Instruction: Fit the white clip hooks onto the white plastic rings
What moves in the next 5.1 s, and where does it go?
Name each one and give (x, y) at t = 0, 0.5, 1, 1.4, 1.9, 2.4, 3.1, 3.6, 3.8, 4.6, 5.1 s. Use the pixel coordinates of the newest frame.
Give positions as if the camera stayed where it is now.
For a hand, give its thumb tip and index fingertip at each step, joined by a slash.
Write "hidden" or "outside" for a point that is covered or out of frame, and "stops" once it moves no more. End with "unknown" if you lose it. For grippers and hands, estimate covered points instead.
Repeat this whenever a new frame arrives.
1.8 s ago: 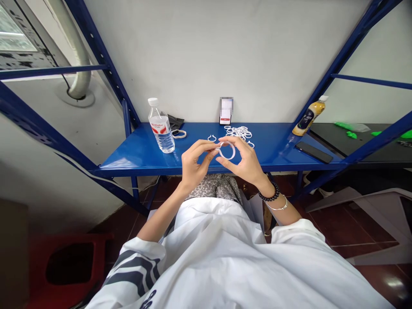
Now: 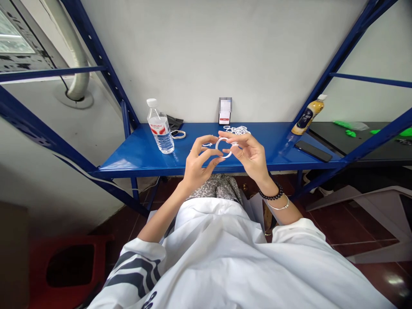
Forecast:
white plastic ring with clip hook: (224, 148) (221, 146) (221, 149) (219, 152) (218, 153) (219, 154) (217, 150) (219, 153) (219, 153) (217, 150) (225, 155)
left hand: (223, 157)/(223, 156) (222, 156)/(218, 156) (225, 160)/(218, 140) (228, 162)/(223, 140) (229, 164)/(222, 142) (230, 165)/(222, 143) (226, 160)/(220, 138) (229, 163)/(222, 142) (229, 163)/(222, 142) (225, 158)/(222, 139) (224, 153)/(222, 154)
right hand: (231, 147)/(226, 144) (230, 146)/(225, 140) (231, 146)/(228, 144) (228, 149)/(226, 149) (229, 149)/(230, 147) (230, 149)/(231, 149) (228, 148)/(227, 144) (230, 150)/(232, 150) (229, 149)/(232, 151) (226, 150)/(225, 144) (225, 148)/(219, 139)

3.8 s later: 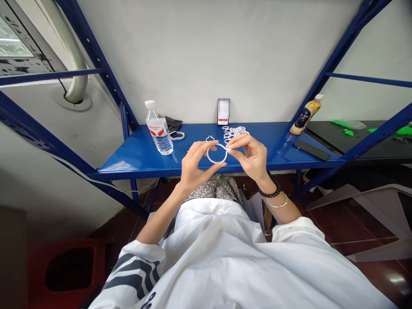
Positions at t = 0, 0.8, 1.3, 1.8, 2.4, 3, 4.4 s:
left hand: (227, 163)/(220, 143) (223, 158)/(220, 140) (222, 153)/(220, 154) (220, 154)/(215, 164) (214, 149)/(215, 157) (221, 157)/(219, 159) (220, 157)/(214, 140)
right hand: (227, 149)/(230, 151) (224, 150)/(223, 144) (223, 149)/(217, 140) (224, 150)/(218, 143) (226, 145)/(220, 136) (221, 149)/(221, 142) (223, 148)/(221, 146)

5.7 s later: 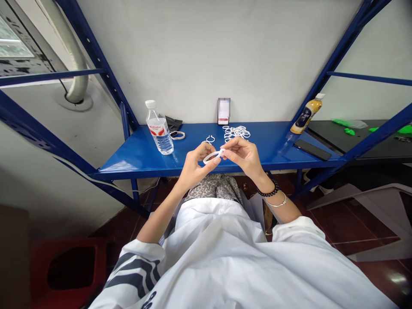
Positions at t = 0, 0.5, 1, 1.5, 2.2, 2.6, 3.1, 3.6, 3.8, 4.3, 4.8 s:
white plastic ring with clip hook: (212, 157) (207, 160) (211, 150) (215, 147) stops
left hand: (221, 157)/(215, 157) (208, 139)/(210, 169) (214, 147)/(219, 152) (222, 159)/(217, 133) (224, 161)/(217, 136) (224, 161)/(217, 136) (224, 162)/(218, 137) (223, 161)/(218, 136) (223, 161)/(219, 137) (223, 161)/(216, 135) (222, 160)/(216, 134)
right hand: (223, 153)/(223, 150) (218, 158)/(215, 152) (223, 152)/(221, 152) (228, 148)/(228, 148) (229, 149)/(230, 151) (229, 149)/(230, 152) (229, 149)/(231, 152) (229, 149)/(230, 152) (229, 149)/(231, 153) (226, 151)/(226, 143) (227, 149)/(222, 146)

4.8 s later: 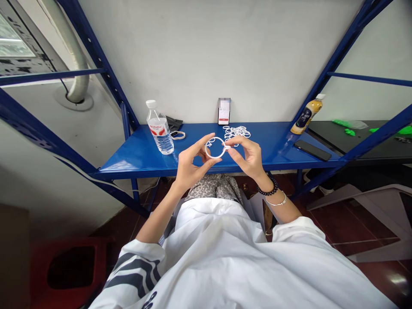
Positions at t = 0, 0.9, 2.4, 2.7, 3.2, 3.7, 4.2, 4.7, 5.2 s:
white plastic ring with clip hook: (215, 148) (220, 154) (222, 146) (221, 148) (223, 149) (224, 153) stops
left hand: (222, 160)/(216, 134) (222, 158)/(222, 143) (217, 153)/(219, 150) (212, 151)/(216, 149) (213, 152)/(215, 151) (215, 153)/(217, 152) (219, 153)/(218, 150) (220, 155)/(221, 154) (220, 153)/(221, 152)
right hand: (227, 149)/(223, 146) (231, 151)/(225, 151) (217, 154)/(217, 156) (215, 159)/(217, 136) (216, 159)/(215, 139) (215, 161)/(219, 146) (218, 157)/(221, 144) stops

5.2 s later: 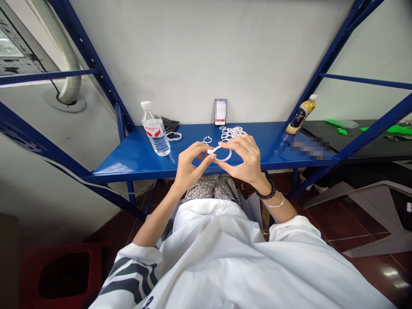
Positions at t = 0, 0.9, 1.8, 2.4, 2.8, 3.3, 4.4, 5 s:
white plastic ring with clip hook: (222, 153) (222, 154) (222, 156) (215, 151) (215, 155) (216, 159) (220, 143) (220, 147)
left hand: (216, 154)/(217, 153) (216, 154)/(218, 149) (211, 156)/(213, 156) (213, 150)/(212, 154) (213, 149)/(212, 156) (214, 153)/(208, 163) (212, 150)/(209, 147) (209, 151)/(209, 148)
right hand: (216, 156)/(216, 146) (216, 156)/(217, 148) (215, 161)/(217, 151) (215, 155)/(214, 146) (218, 152)/(218, 157) (219, 148)/(222, 163) (216, 151)/(215, 155) (216, 156)/(217, 131)

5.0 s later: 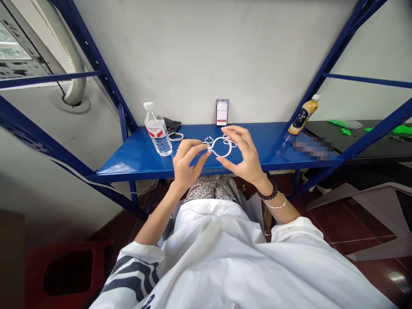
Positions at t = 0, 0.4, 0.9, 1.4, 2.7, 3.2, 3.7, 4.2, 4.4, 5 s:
right hand: (217, 156)/(218, 131) (216, 158)/(216, 136) (217, 156)/(216, 137) (217, 156)/(215, 136) (214, 163)/(213, 143) (213, 164)/(211, 143) stops

